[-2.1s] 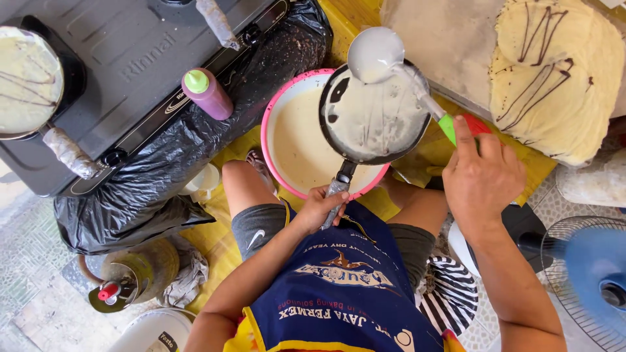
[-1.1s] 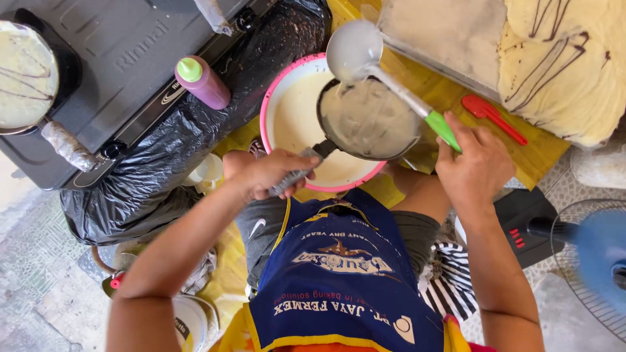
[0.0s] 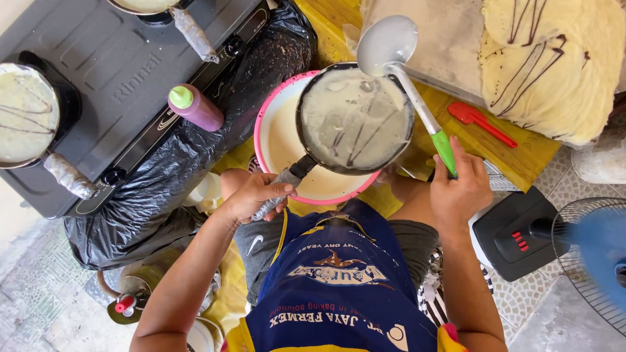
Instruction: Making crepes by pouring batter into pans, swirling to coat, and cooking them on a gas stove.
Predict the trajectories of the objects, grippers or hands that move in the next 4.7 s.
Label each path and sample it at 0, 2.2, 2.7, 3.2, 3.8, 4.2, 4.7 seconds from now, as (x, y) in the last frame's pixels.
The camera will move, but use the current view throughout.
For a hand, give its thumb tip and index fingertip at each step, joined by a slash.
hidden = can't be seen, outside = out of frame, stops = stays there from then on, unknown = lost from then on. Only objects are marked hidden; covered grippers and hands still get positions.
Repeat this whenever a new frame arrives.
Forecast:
small black frying pan with wrapped handle: (355, 119) (292, 138) (295, 138) (297, 138) (275, 135) outside outside
small black frying pan with wrapped handle: (149, 5) (149, 5) (149, 5) (149, 5) outside outside (393, 30)
ladle with green handle: (411, 93) (372, 182) stops
left hand: (290, 186)/(290, 195) (283, 232)/(282, 231) unknown
right hand: (437, 154)/(450, 139) (508, 68)/(516, 43) outside (584, 151)/(601, 134) (205, 19)/(209, 41) outside (434, 149)/(408, 139)

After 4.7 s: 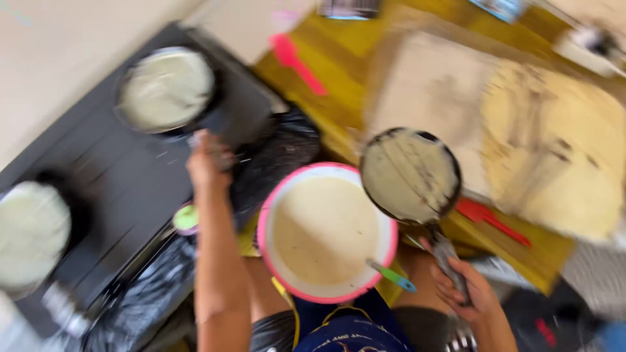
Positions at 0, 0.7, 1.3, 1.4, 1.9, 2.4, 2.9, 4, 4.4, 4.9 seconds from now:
small black frying pan with wrapped handle: (166, 91) (159, 108) stops
small black frying pan with wrapped handle: (410, 176) (574, 125) (162, 210) (74, 252) (74, 330) (325, 292) (281, 308) (279, 281) (287, 290) (285, 262)
ladle with green handle: (390, 275) (390, 275) (390, 275) (390, 275) (390, 275) (390, 275) (390, 275) (381, 235) (395, 216) (364, 206)
purple squeeze bottle with green cap: (187, 219) (187, 219) (205, 226) (207, 227) (222, 232) (380, 254) (413, 265) (206, 216) stops
left hand: (202, 134)/(212, 139) (248, 237)/(268, 252) (305, 280)/(293, 252) (250, 305)/(243, 284) outside (339, 308)/(333, 318) (320, 312)/(319, 325) (288, 302)/(282, 333) (277, 279)/(258, 283) (286, 253)/(286, 268)
right hand: (453, 262)/(424, 246) (543, 205)/(561, 176) (301, 240)/(274, 253) (237, 275)/(229, 293) (229, 227)/(239, 195) (397, 264)/(400, 231) (398, 259)/(424, 228) (393, 244)/(394, 242) (442, 242)/(442, 230) (426, 253)/(412, 233)

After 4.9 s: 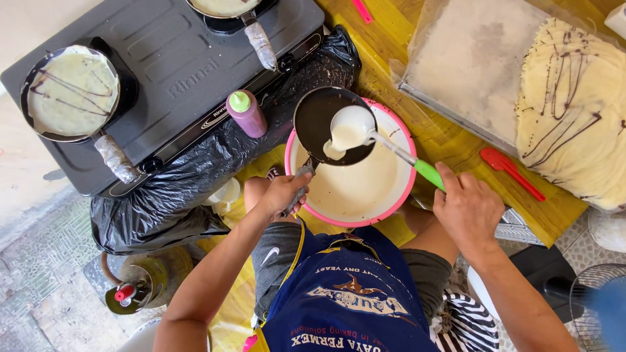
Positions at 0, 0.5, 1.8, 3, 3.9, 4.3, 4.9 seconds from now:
small black frying pan with wrapped handle: (335, 126) (330, 114) (377, 145) (354, 139) (355, 150) (333, 159) (289, 95)
small black frying pan with wrapped handle: (70, 93) (70, 93) (70, 93) (70, 93) (70, 93) (70, 93) (8, 83)
ladle with green handle: (391, 147) (388, 116) (425, 154) (408, 155) (389, 200) (380, 208) (392, 212)
left hand: (309, 174)/(305, 191) (315, 189)/(320, 202) (336, 211)/(332, 222) (323, 204)/(320, 216) (295, 196)/(284, 194) (298, 206)/(295, 209) (266, 179)/(271, 181)
right hand: (448, 188)/(440, 165) (448, 167)/(441, 140) (459, 208)/(469, 189) (441, 206)/(449, 191) (413, 212)/(401, 204) (378, 215)/(378, 206) (47, 141)/(53, 150)

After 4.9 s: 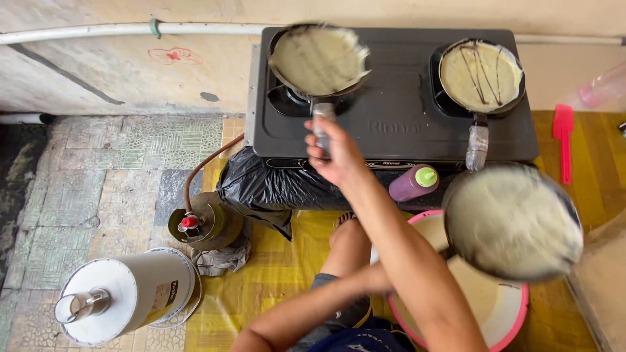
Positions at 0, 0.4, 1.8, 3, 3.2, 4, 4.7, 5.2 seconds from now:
small black frying pan with wrapped handle: (513, 224) (319, 74) hidden (309, 82) stops
small black frying pan with wrapped handle: (318, 61) (518, 103) outside (416, 248) (471, 323) (475, 282) (435, 211) (379, 147)
purple squeeze bottle with green cap: (413, 183) (413, 183) (413, 183) (480, 337) outside outside (499, 272) (442, 221)
left hand: (409, 252)/(409, 255) (319, 138)/(321, 150) (430, 260)/(434, 238) (373, 309)/(358, 308) outside/(393, 346) (415, 330)/(396, 329) (388, 280)/(376, 281) (361, 263)/(347, 259)
right hand: (317, 120)/(308, 124) (527, 247)/(497, 223) outside (449, 321)/(474, 301) outside (530, 344)/(561, 336) (476, 262)/(499, 238) (410, 199)/(447, 182)

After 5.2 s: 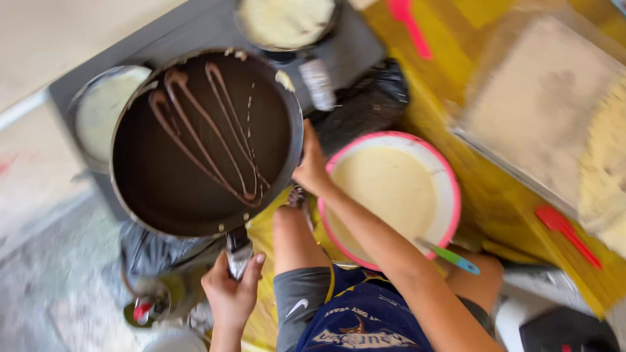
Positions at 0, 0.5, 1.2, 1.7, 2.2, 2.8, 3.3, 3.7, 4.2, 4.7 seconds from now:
small black frying pan with wrapped handle: (206, 144) (422, 202) outside outside (327, 170) (337, 192) (344, 185) (364, 188) (370, 170) (361, 162)
ladle with green handle: (447, 255) (447, 255) (447, 255) (447, 255) (447, 255) (447, 255) (429, 218) (458, 225) (429, 207) (437, 192)
purple squeeze bottle with green cap: (318, 163) (276, 152) stops
red spatula: (566, 235) (555, 230) outside outside (494, 171) (440, 59) (439, 85) stops
left hand: (260, 257)/(248, 261) (380, 271)/(372, 273) outside/(432, 344) outside (319, 269)/(316, 271) (319, 280)/(319, 283) (328, 253)/(313, 271) (327, 239)/(307, 238) (344, 217)/(335, 230) (347, 233)/(350, 243)
right hand: (285, 162)/(299, 126) (554, 249)/(562, 236) outside outside (497, 199)/(502, 178) (427, 101)/(436, 87) (442, 221)/(443, 223) (498, 242)/(498, 233) (479, 242)/(472, 224) (489, 233)/(482, 217)

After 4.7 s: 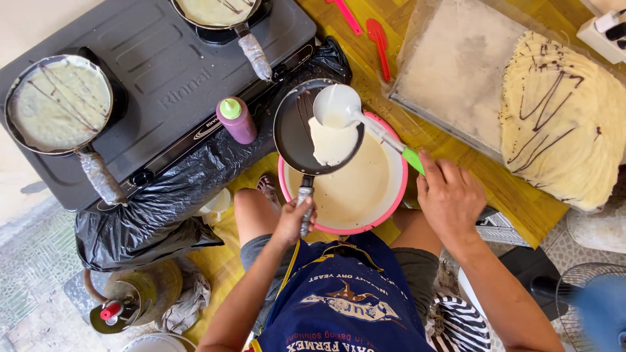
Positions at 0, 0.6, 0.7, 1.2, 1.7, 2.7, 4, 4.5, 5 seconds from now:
small black frying pan with wrapped handle: (216, 9) (216, 9) (216, 9) (216, 9) (216, 9) (216, 9) (216, 9) (216, 9) outside
small black frying pan with wrapped handle: (318, 127) (362, 156) (361, 160) (379, 151) (372, 159) (359, 153) (352, 161) (320, 155) (311, 78)
ladle with green handle: (377, 129) (390, 145) (391, 149) (429, 161) (436, 149) (403, 135) (376, 202) (372, 216) (358, 204)
left hand: (310, 195)/(314, 207) (338, 185)/(330, 201) (337, 192)/(326, 204) (338, 211)/(330, 219) (326, 213)/(319, 223) (322, 210)/(318, 220) (288, 205)/(283, 204) (299, 214)/(289, 221) (297, 150)/(298, 160)
right hand: (430, 171)/(421, 155) (427, 186)/(426, 170) (423, 189)/(426, 170) (457, 207)/(465, 192) (455, 200)/(470, 187) (437, 189)/(432, 171) (398, 225)/(402, 214) (385, 221)/(392, 205) (236, 25)/(227, 39)

